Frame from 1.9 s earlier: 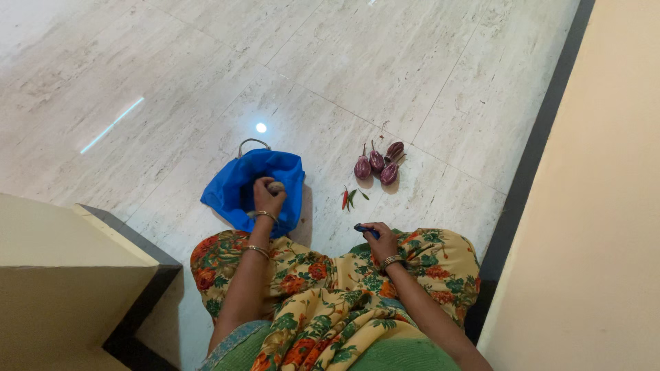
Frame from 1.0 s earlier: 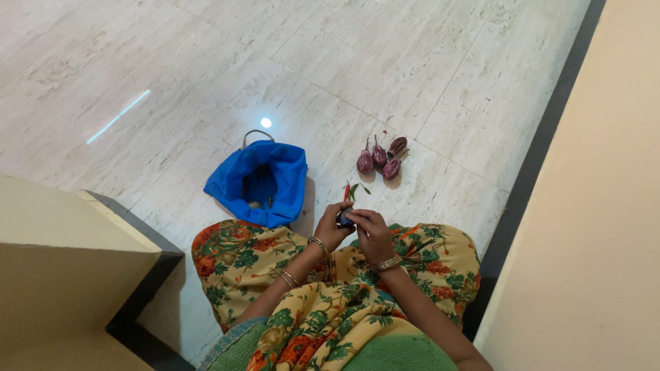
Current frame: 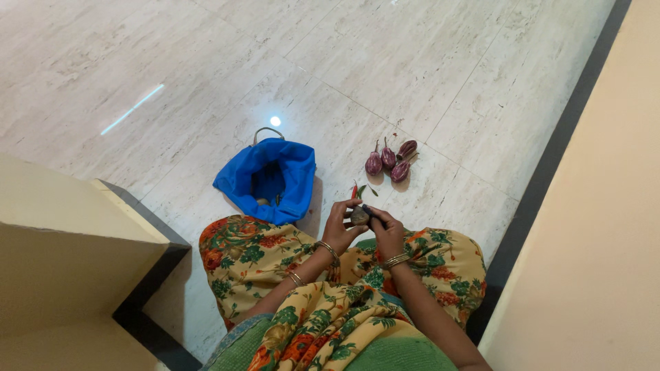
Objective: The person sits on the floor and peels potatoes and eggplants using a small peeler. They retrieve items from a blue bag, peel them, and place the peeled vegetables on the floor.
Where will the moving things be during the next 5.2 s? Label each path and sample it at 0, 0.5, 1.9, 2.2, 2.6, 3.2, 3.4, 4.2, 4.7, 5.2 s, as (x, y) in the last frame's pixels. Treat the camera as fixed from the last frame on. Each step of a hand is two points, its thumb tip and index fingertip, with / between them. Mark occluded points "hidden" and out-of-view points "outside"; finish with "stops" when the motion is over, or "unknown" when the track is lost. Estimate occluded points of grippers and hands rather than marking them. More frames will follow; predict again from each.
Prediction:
small dark blue cloth: (369, 212) (361, 215) (353, 220) (356, 217) (370, 214) (362, 225) (364, 225) (397, 193) (399, 197) (374, 214)
small round brown potato: (358, 216) (359, 220) hidden (352, 215) (361, 213) (352, 230) (355, 229) (379, 203) (393, 189) (395, 191)
large oval brown potato: (262, 202) (262, 202) (262, 202) (262, 202) (262, 202) (262, 202) (262, 202) hidden hidden (307, 209)
left hand: (366, 230)/(360, 201) (364, 229)/(362, 204) (364, 226)/(360, 199) (366, 228)/(359, 195) (367, 228)/(361, 197) (353, 241)/(354, 213) (353, 239)/(358, 211) (271, 209)/(262, 197) (268, 199)/(258, 193) (296, 197)/(308, 199)
right hand: (372, 215)/(368, 205) (374, 216)/(364, 207) (367, 223)/(356, 210) (370, 219)/(359, 206) (371, 217)/(365, 207) (363, 230)/(360, 218) (352, 233)/(357, 218) (395, 196)/(397, 183) (398, 197)/(399, 188) (376, 214)/(372, 207)

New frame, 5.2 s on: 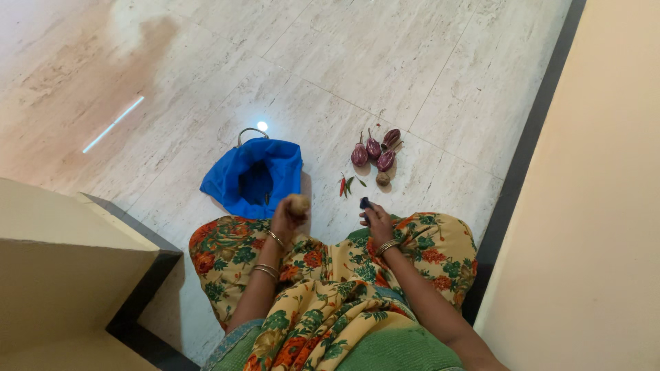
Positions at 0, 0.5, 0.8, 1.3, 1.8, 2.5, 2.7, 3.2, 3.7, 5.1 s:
small dark blue cloth: (365, 206) (342, 218) (329, 228) (345, 221) (332, 233) (331, 228) (328, 231) (348, 220) (332, 231) (348, 218)
large oval brown potato: (298, 205) (339, 232) (330, 220) (336, 232) (332, 223) (330, 220) (329, 221) (341, 233) (330, 217) (341, 230)
left hand: (287, 195)/(299, 196) (333, 214)/(342, 220) (321, 207)/(335, 218) (331, 213)/(340, 225) (326, 210)/(337, 218) (325, 210)/(337, 215) (323, 209)/(332, 211) (342, 221)/(346, 224) (324, 211)/(332, 213) (337, 217)/(345, 221)
right hand: (367, 206)/(363, 200) (349, 220)/(342, 212) (340, 233)/(330, 224) (350, 223)/(345, 216) (342, 235)/(334, 230) (342, 230)/(335, 226) (338, 236)/(330, 233) (354, 219)/(349, 215) (340, 234)/(336, 232) (355, 219)/(349, 214)

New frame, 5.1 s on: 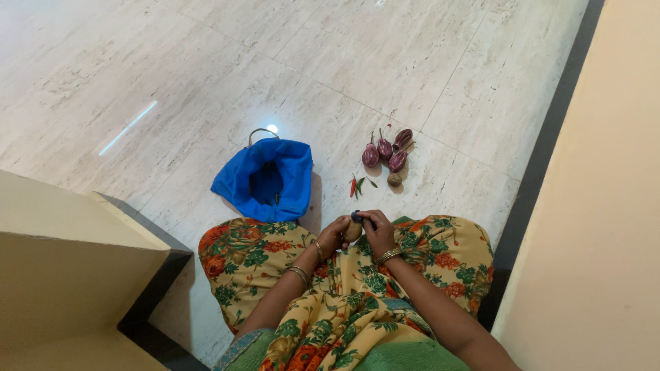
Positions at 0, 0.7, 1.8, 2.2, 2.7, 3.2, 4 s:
small dark blue cloth: (358, 217) (354, 220) (351, 212) (345, 218) (355, 213) (344, 219) (349, 215)
large oval brown potato: (352, 230) (349, 229) (346, 225) (339, 216) (348, 225) (338, 216) (342, 226)
left hand: (347, 217)/(355, 221) (343, 215)/(352, 218) (340, 213)/(347, 215) (337, 210)/(339, 211) (345, 213)/(348, 215) (339, 207)/(342, 216) (339, 208)/(347, 220)
right hand: (365, 219)/(359, 213) (363, 220)/(358, 217) (358, 212)/(352, 208) (353, 220)/(350, 217) (361, 216)/(358, 211) (350, 225)/(347, 220) (356, 218)/(353, 214)

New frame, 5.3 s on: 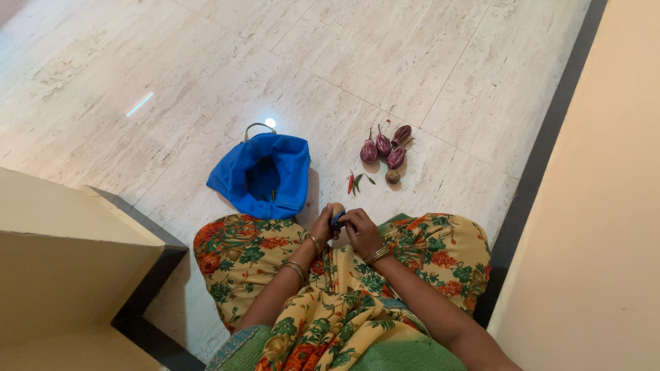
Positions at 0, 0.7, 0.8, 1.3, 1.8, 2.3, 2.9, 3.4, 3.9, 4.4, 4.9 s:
small dark blue cloth: (337, 220) (352, 211) (353, 212) (335, 223) (353, 210) (341, 218) (348, 218) (350, 211) (337, 222) (350, 211) (340, 219)
large oval brown potato: (336, 211) (345, 224) (345, 224) (334, 209) (345, 221) (338, 212) (338, 214) (343, 221) (333, 212) (343, 222) (338, 213)
left hand: (328, 201)/(340, 211) (341, 210)/(346, 215) (342, 211)/(347, 215) (327, 202)/(333, 201) (340, 208)/(346, 213) (333, 204)/(337, 205) (331, 203)/(342, 213) (338, 206)/(345, 220) (332, 202)/(336, 209) (342, 201)/(344, 219) (333, 202)/(345, 212)
right hand: (347, 222)/(343, 218) (360, 214)/(357, 209) (360, 214)/(356, 209) (344, 225)/(341, 221) (360, 213)/(357, 206) (350, 220)/(345, 217) (352, 218)/(350, 216) (355, 216)/(354, 210) (344, 226)/(341, 222) (357, 213)/(355, 209) (350, 221)/(346, 217)

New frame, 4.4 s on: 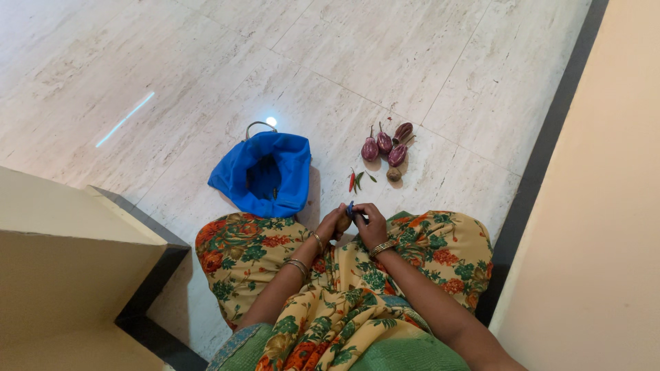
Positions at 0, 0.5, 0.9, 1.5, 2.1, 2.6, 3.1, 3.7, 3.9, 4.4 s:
small dark blue cloth: (351, 210) (341, 218) (337, 219) (344, 213) (354, 208) hidden hidden (432, 168) (427, 169) (372, 206)
large oval brown potato: (343, 221) (339, 212) (335, 207) (334, 209) (343, 214) (366, 199) (419, 163) stops
left hand: (342, 200)/(344, 218) (333, 201)/(345, 211) (325, 197)/(340, 208) (326, 200)/(336, 205) (338, 203)/(343, 210) (343, 212)/(347, 209) (349, 231)/(342, 219) (347, 231)/(340, 221) (346, 227)/(341, 213) (247, 188)/(241, 179)
right hand: (357, 212)/(355, 208) (350, 220)/(346, 216) (345, 222)/(341, 220) (348, 217)/(347, 210) (360, 211)/(353, 196) (359, 211)/(367, 185) (412, 161)/(429, 154) (426, 164)/(437, 155) (424, 169)/(432, 157) (369, 209)/(370, 197)

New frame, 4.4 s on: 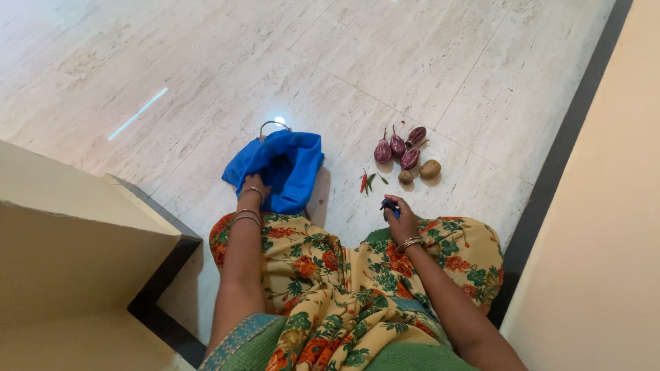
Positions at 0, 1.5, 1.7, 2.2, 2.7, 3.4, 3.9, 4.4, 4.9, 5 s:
small dark blue cloth: (390, 206) (369, 220) (371, 215) (390, 162) (377, 215) (364, 220) (362, 221) (353, 235) (356, 237) (357, 230)
oval tan potato: hidden (303, 188) (333, 218) (344, 231) (350, 241) (346, 230) (351, 232) (344, 235) stops
left hand: (266, 181)/(259, 172) (297, 187)/(301, 175) (335, 205)/(340, 203) (347, 216)/(352, 209) (360, 229)/(364, 222) (345, 214)/(351, 212) (342, 213)/(351, 217) (332, 210)/(350, 216) stops
right hand: (387, 209)/(388, 196) (372, 220)/(368, 207) (375, 211)/(374, 202) (409, 162)/(396, 149) (374, 211)/(379, 206) (366, 219)/(362, 210) (363, 224)/(355, 216) (359, 240)/(346, 231) (361, 238)/(348, 230) (366, 232)/(352, 223)

